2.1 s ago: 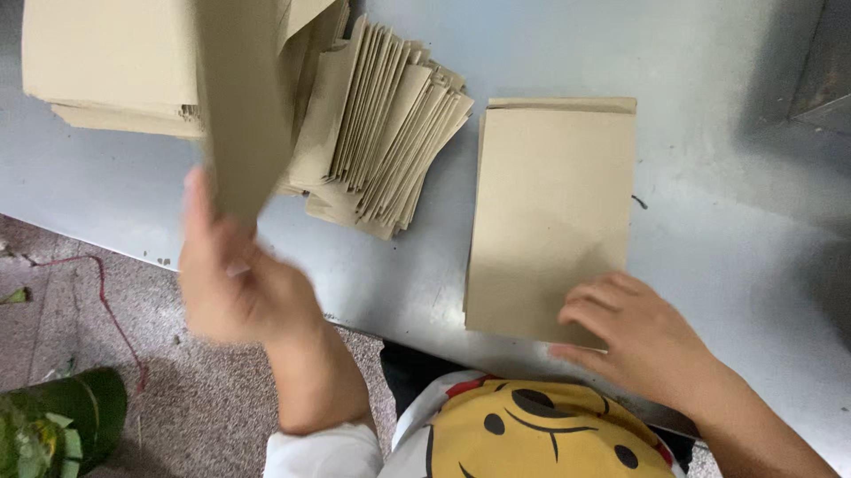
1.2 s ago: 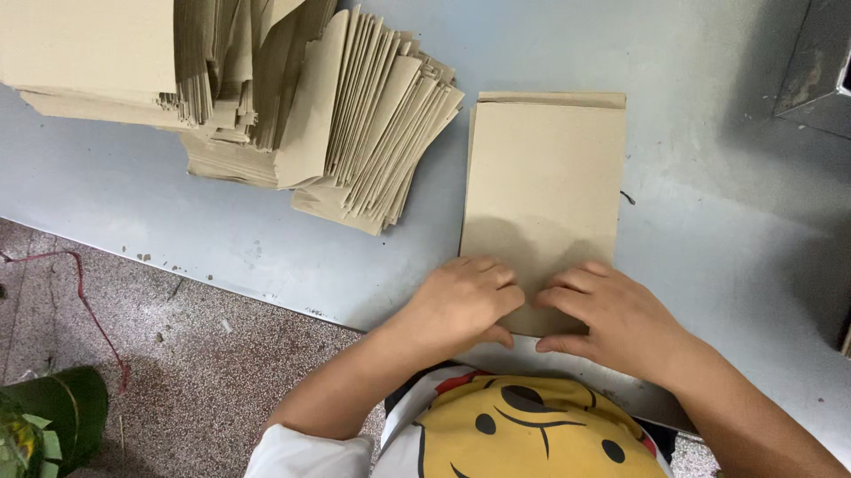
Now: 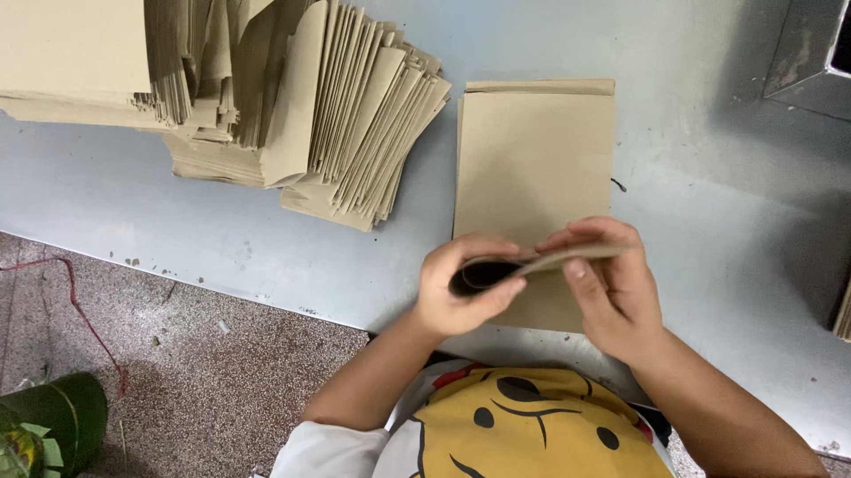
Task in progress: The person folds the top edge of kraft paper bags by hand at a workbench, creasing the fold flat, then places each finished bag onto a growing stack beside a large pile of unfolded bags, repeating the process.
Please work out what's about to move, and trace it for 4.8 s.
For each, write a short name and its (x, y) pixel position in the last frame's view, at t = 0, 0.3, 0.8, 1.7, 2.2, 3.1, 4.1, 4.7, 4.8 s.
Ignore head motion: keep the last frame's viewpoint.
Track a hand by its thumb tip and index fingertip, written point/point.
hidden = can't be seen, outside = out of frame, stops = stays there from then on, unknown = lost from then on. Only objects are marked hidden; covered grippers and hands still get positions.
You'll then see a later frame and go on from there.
kraft paper bag: (539, 263) (540, 266) (589, 307) (305, 103) (287, 112) (287, 112) (287, 112) hidden hidden
kraft paper bag: (535, 199) (535, 199) (535, 199) (535, 199) (535, 199) (541, 273) (593, 307) (289, 98) (285, 84)
left hand: (518, 284)/(506, 255) (511, 287)/(497, 260) (571, 315)/(540, 320) (318, 170)/(316, 124) (491, 337)/(495, 300) (519, 311)/(522, 251) (561, 328)/(551, 312) (251, 176)/(244, 130) (299, 150)/(295, 105)
right hand: (572, 267)/(575, 233) (572, 261)/(567, 247) (654, 243)/(650, 257) (538, 333)/(526, 300) (526, 336)/(518, 291) (618, 285)/(620, 244) (642, 250)/(642, 259) (527, 347)/(529, 301) (533, 339)/(534, 305)

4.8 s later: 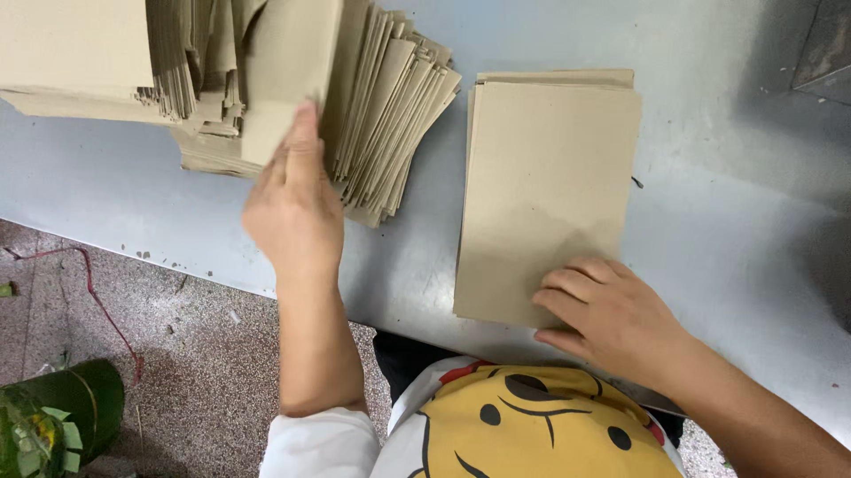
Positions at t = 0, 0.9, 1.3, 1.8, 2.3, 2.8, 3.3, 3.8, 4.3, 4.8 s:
kraft paper bag: (293, 77) (325, 94) (297, 100) (297, 100) (297, 100) (297, 100) hidden hidden hidden hidden
kraft paper bag: (548, 204) (549, 199) (532, 240) (555, 270) (573, 280) (604, 280) (308, 61) (296, 101) stops
left hand: (307, 144)/(303, 99) (383, 147)/(344, 96) (525, 288)/(518, 238) (533, 295)/(512, 253) (522, 285)/(521, 284) (506, 305)/(537, 277) (305, 115)/(300, 70) (501, 332)/(505, 290) (493, 337)/(499, 294) (516, 268)/(452, 204)
right hand: (542, 337)/(544, 302) (575, 301)/(566, 281) (618, 285)/(606, 263) (601, 268)/(588, 252) (612, 274)/(647, 233) (723, 217)/(714, 225) (536, 341)/(531, 307) (549, 341)/(538, 299) (549, 339)/(541, 303) (576, 302)/(562, 282)

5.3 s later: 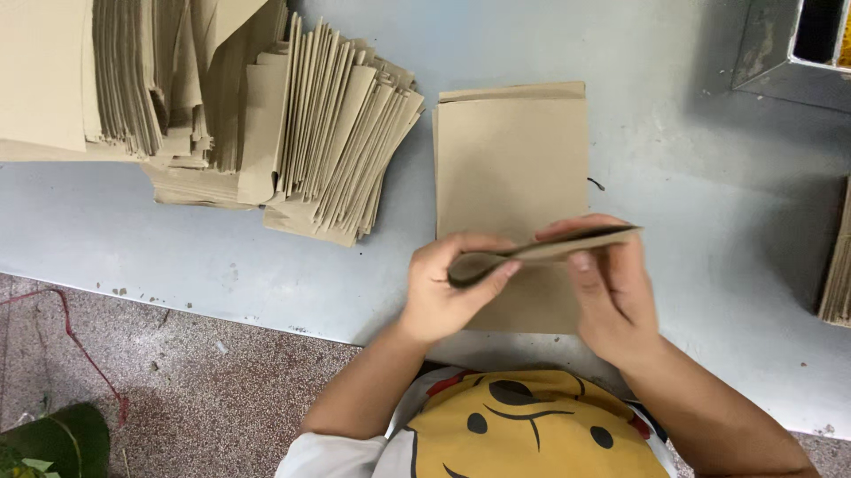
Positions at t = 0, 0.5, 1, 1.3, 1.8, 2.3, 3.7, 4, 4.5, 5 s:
kraft paper bag: (543, 251) (548, 276) (551, 261) (191, 90) (273, 105) (266, 122) (266, 122) (266, 122) hidden hidden
kraft paper bag: (512, 193) (512, 193) (512, 193) (512, 193) (512, 193) (516, 203) (579, 288) (551, 269) (277, 103) (266, 91)
left hand: (512, 266)/(505, 244) (513, 287)/(520, 285) (473, 295)/(505, 258) (217, 176)/(183, 129) (316, 163)/(248, 116) (446, 262)/(411, 207) (525, 315)/(538, 297) (453, 295)/(476, 258) (306, 165)/(292, 127) (331, 161)/(283, 123)
right hand: (571, 254)/(570, 224) (573, 291)/(597, 256) (674, 215)/(670, 211) (518, 347)/(510, 297) (530, 342)/(521, 304) (558, 297)/(552, 285) (664, 224)/(676, 228) (657, 202)/(672, 192) (521, 338)/(522, 311) (526, 325)/(520, 309)

